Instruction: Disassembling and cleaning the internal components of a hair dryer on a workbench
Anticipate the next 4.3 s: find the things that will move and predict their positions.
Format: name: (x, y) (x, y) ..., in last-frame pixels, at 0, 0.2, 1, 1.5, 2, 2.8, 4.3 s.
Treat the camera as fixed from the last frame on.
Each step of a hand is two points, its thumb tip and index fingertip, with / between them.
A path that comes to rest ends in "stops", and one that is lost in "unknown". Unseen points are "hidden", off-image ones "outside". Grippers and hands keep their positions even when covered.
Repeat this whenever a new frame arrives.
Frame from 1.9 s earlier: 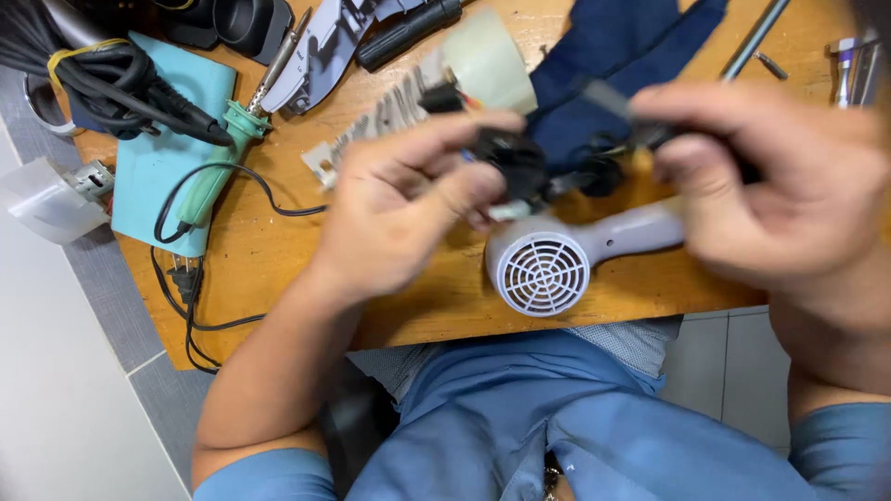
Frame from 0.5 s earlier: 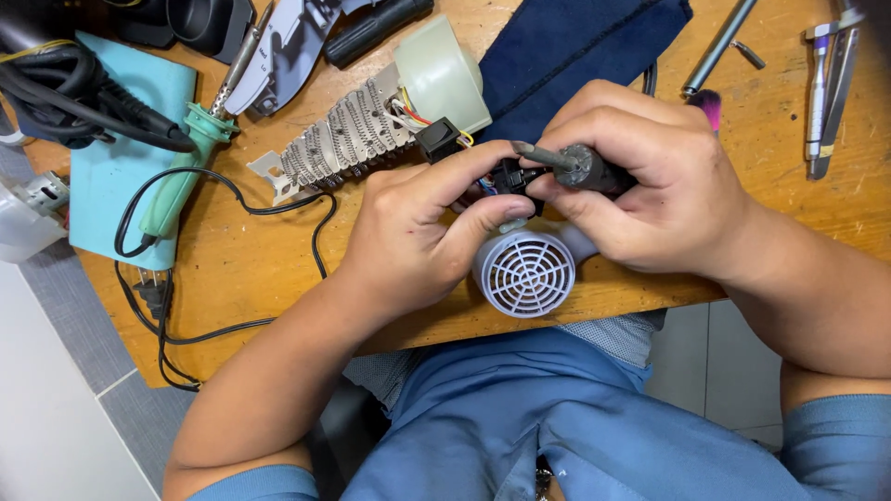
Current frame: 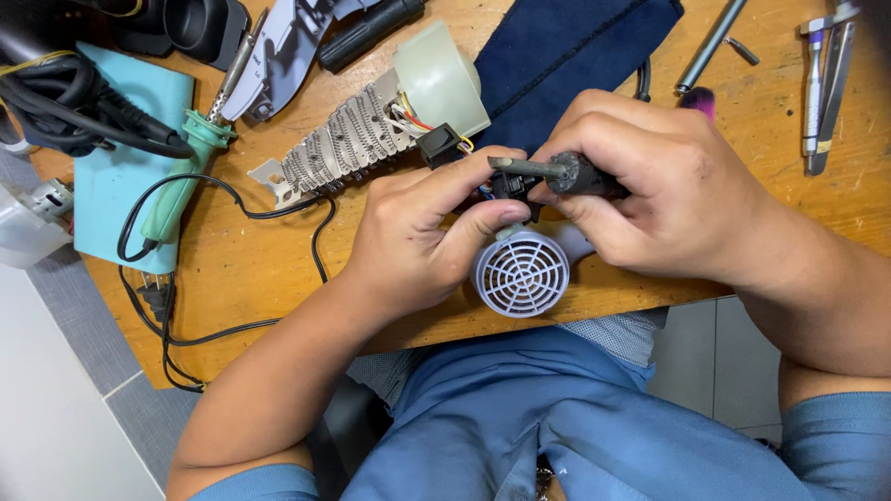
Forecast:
black-handled flat screwdriver: (568, 173) (570, 164) (591, 192) (581, 207) (568, 195) (719, 16) (772, 43)
heating coil and fan assembly: (383, 122) (381, 119) (385, 125) (381, 130) (384, 128) (317, 96) (310, 97)
black switch block with wires: (510, 184) (506, 179) (515, 186) (512, 188) (509, 190) (464, 117) (366, 86)
black power cord with strain relief sleeve: hidden hidden hidden hidden hidden (585, 117) (565, 92)
left hand: (519, 209)/(518, 161) (507, 203)/(504, 150) (513, 207)/(513, 157) (514, 213)/(519, 153) (516, 208)/(522, 155) (466, 147)/(459, 82) (348, 125)/(350, 50)
right hand: (540, 177)/(546, 185) (539, 171)/(547, 177) (541, 216)/(540, 159) (533, 208)/(532, 171) (535, 207)/(531, 172) (699, 5)/outside (587, 120)/(595, 56)

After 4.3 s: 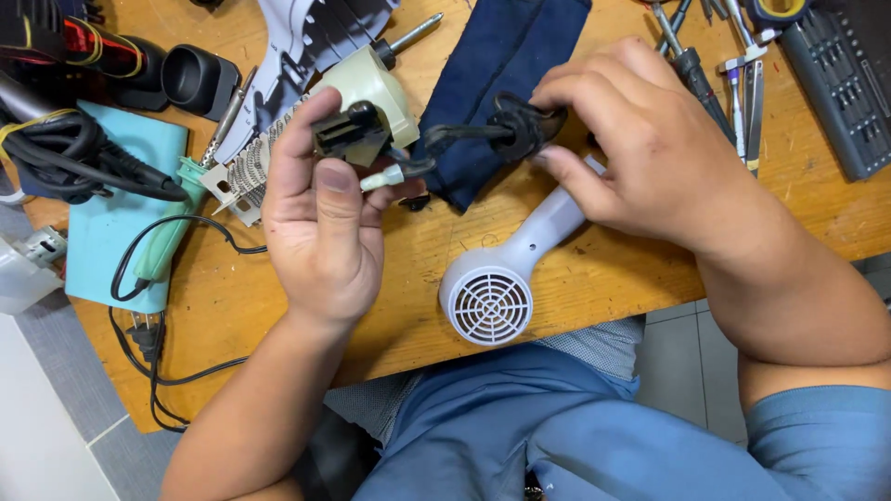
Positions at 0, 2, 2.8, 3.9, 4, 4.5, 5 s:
navy blue cloth: (498, 84) (555, 112) (488, 171) (503, 162) stops
black switch block with wires: (348, 131) (308, 66) (343, 76) (334, 56) (336, 58) (337, 59) (331, 78)
black power cord with strain relief sleeve: (521, 128) (422, 178) (454, 190) (473, 149) (475, 150) (472, 154) (467, 160)
left hand: (334, 164)/(333, 100) (462, 211)/(465, 140) (464, 226)/(461, 150) outside outside outside/(434, 490) outside
right hand: (544, 150)/(544, 97) (659, 31)/(623, 2) (483, 199)/(489, 177) (491, 177)/(490, 118) (492, 177)/(490, 117) (492, 181)/(489, 120) (490, 186)/(486, 127)

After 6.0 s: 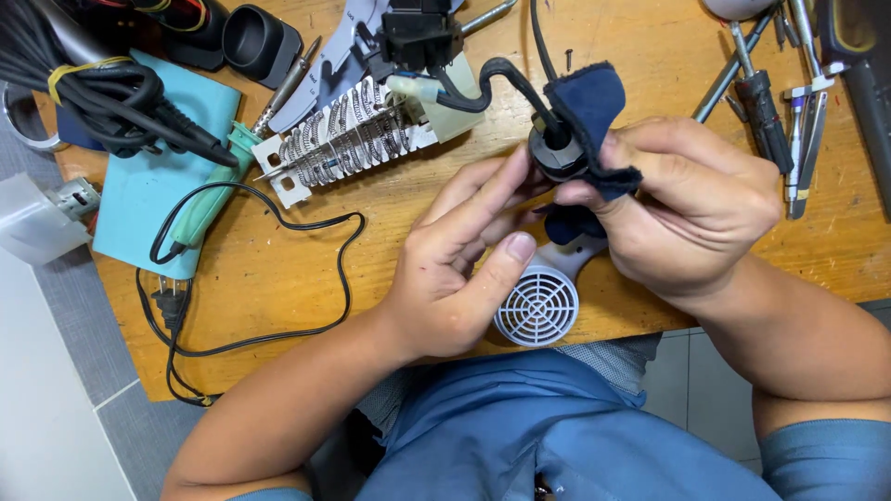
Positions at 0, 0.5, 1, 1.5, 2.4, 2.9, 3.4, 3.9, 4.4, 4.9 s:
navy blue cloth: (590, 132) (573, 122) (550, 166) (509, 181) (513, 173) (553, 155) (536, 160) (559, 194) (548, 178) (554, 173)
black switch block with wires: (420, 33) (413, 48) (404, 103) (386, 60) (368, 36) hidden hidden hidden hidden hidden
black power cord with strain relief sleeve: (558, 150) (564, 140) (568, 159) (538, 155) (476, 165) (495, 146) (489, 132) (521, 153) (533, 167) (540, 164)
left hand: (521, 239)/(521, 157) (524, 246)/(523, 147) (519, 201)/(507, 158) (506, 222)/(504, 181) (507, 207)/(498, 143) (521, 208)/(525, 182) (501, 192)/(510, 161) (520, 216)/(526, 185) (533, 216)/(523, 167) (535, 216)/(529, 207)
right hand: (562, 178)/(594, 152) (530, 167)/(562, 151) (561, 207)/(564, 132) (574, 211)/(565, 93) (582, 158)/(545, 156) (595, 126)/(603, 133) (576, 138)/(583, 143) (542, 190)/(536, 170) (563, 156)/(568, 162) (565, 146)/(571, 157)

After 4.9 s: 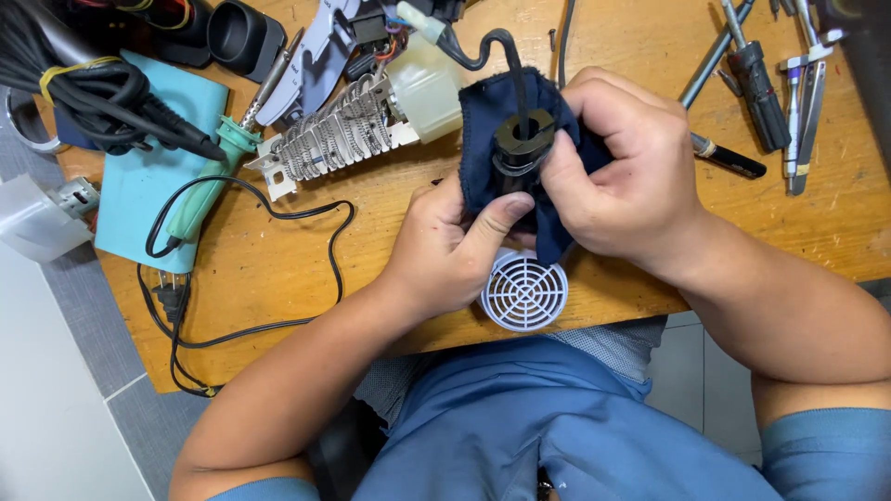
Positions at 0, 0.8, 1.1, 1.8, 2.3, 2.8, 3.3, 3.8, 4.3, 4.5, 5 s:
navy blue cloth: (536, 156) (536, 187) (545, 146) (540, 181) (535, 198) (532, 130) (515, 131) (496, 149) (492, 150) (495, 154) (491, 118)
heating coil and fan assembly: (359, 125) (360, 120) (356, 116) (358, 107) (361, 105) (350, 116) (351, 119) (367, 137) stops
black switch block with wires: hidden hidden hidden hidden hidden hidden hidden (434, 34) (432, 39) (444, 47) (453, 33)
black power cord with strain relief sleeve: (522, 147) (514, 144) (487, 139) (488, 132) (494, 139) (483, 135) (506, 143) (530, 163) (530, 166) (535, 168) (540, 150)
left hand: (520, 201)/(515, 192) (505, 196)/(510, 190) (492, 189)/(502, 166) (483, 182)/(494, 131) (490, 181)/(502, 141) (502, 182)/(480, 148) (518, 197)/(477, 143) (522, 213)/(481, 192) (519, 213)/(479, 201) (518, 210)/(490, 193) (522, 211)/(470, 149)
right hand: (544, 128)/(552, 139) (526, 175)/(533, 177) (581, 100)/(586, 117) (536, 182)/(523, 153) (527, 174)/(536, 181) (610, 109)/(548, 132) (567, 138)/(586, 52) (526, 184)/(541, 127) (531, 197)/(545, 120) (533, 205)/(544, 121) (532, 186)/(552, 109)

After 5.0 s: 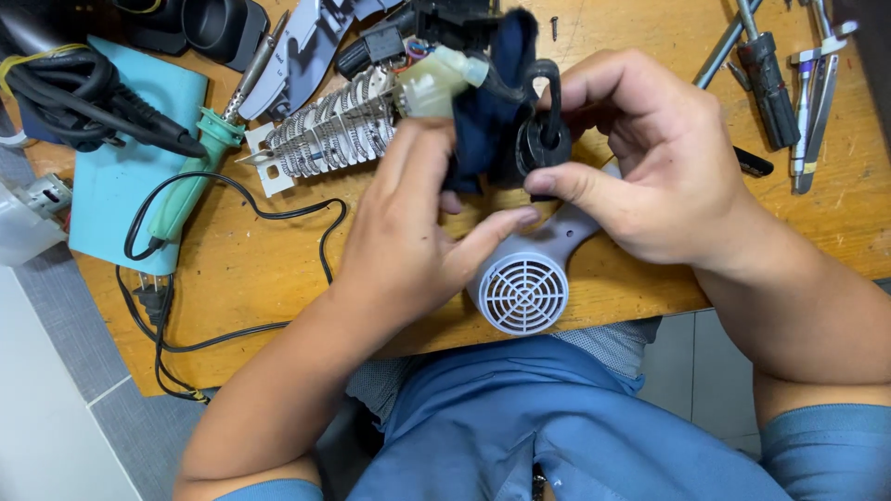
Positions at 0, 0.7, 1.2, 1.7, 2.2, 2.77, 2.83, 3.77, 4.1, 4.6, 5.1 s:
black-handled flat screwdriver: (763, 72) (763, 72) (763, 72) (763, 72) (763, 72) (790, 63) (832, 48) (844, 59) stops
navy blue cloth: (490, 111) (524, 78) stops
heating coil and fan assembly: (359, 125) (349, 134) (349, 134) (340, 107) (341, 97) (353, 105) stops
black switch block with wires: (452, 21) hidden hidden hidden outside outside outside outside outside outside outside
black power cord with strain relief sleeve: (543, 147) (536, 143) (540, 134) (529, 115) (488, 134) (494, 130) (493, 129) (501, 125) (508, 128) (504, 126) (466, 139)
pink-bristled brush: (752, 161) (752, 161) (752, 161) (752, 161) (752, 161) (752, 161) (752, 161) (752, 161) (752, 161) (752, 161) (720, 128)
slim gray precision screwdriver: (724, 47) (724, 47) (724, 47) (724, 47) (724, 47) (724, 47) (724, 47) (770, 10) outside (783, 85) (779, 151)
left hand: (523, 212)/(469, 147) outside outside (531, 164)/(511, 70) (495, 176)/(477, 99) (505, 168)/(476, 94) (505, 168)/(478, 93) (514, 165)/(492, 89) (520, 167)/(497, 90) (517, 167)/(495, 87) (474, 176)/(450, 102)
right hand: (533, 186)/(557, 104) (528, 168)/(548, 100) (528, 165)/(537, 91) (562, 120)/(551, 65) (727, 159)/(730, 122) (787, 94)/(815, 17) (822, 86)/(860, 4) outside outside outside (768, 156)/(761, 128)

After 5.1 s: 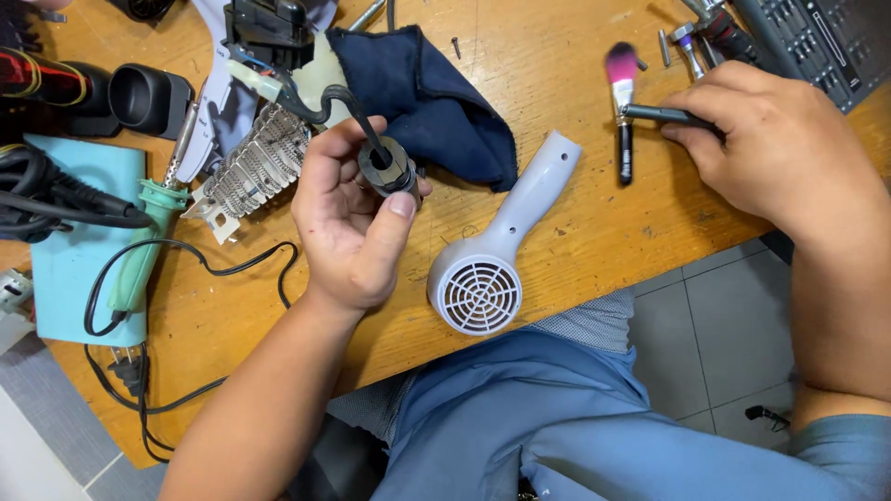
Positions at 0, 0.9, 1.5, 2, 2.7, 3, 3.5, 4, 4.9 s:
black switch block with wires: (271, 28) hidden hidden hidden hidden hidden hidden (284, 52) (281, 52)
black power cord with strain relief sleeve: (387, 167) (414, 141) (422, 146) (429, 151) (429, 153) (426, 153) (426, 161) stops
pink-bristled brush: (624, 111) (601, 93) stops
slim gray precision screwdriver: (689, 120) (645, 143) (591, 173) (596, 162) (602, 182) (578, 214) (575, 222) (572, 225) (554, 241)
left hand: (401, 199)/(367, 136) (435, 183)/(400, 115) (443, 192)/(407, 121) (450, 197)/(410, 124) (452, 193)/(405, 120) (452, 189)/(401, 123) (452, 195)/(397, 129) (456, 201)/(401, 136) (461, 200)/(402, 135)

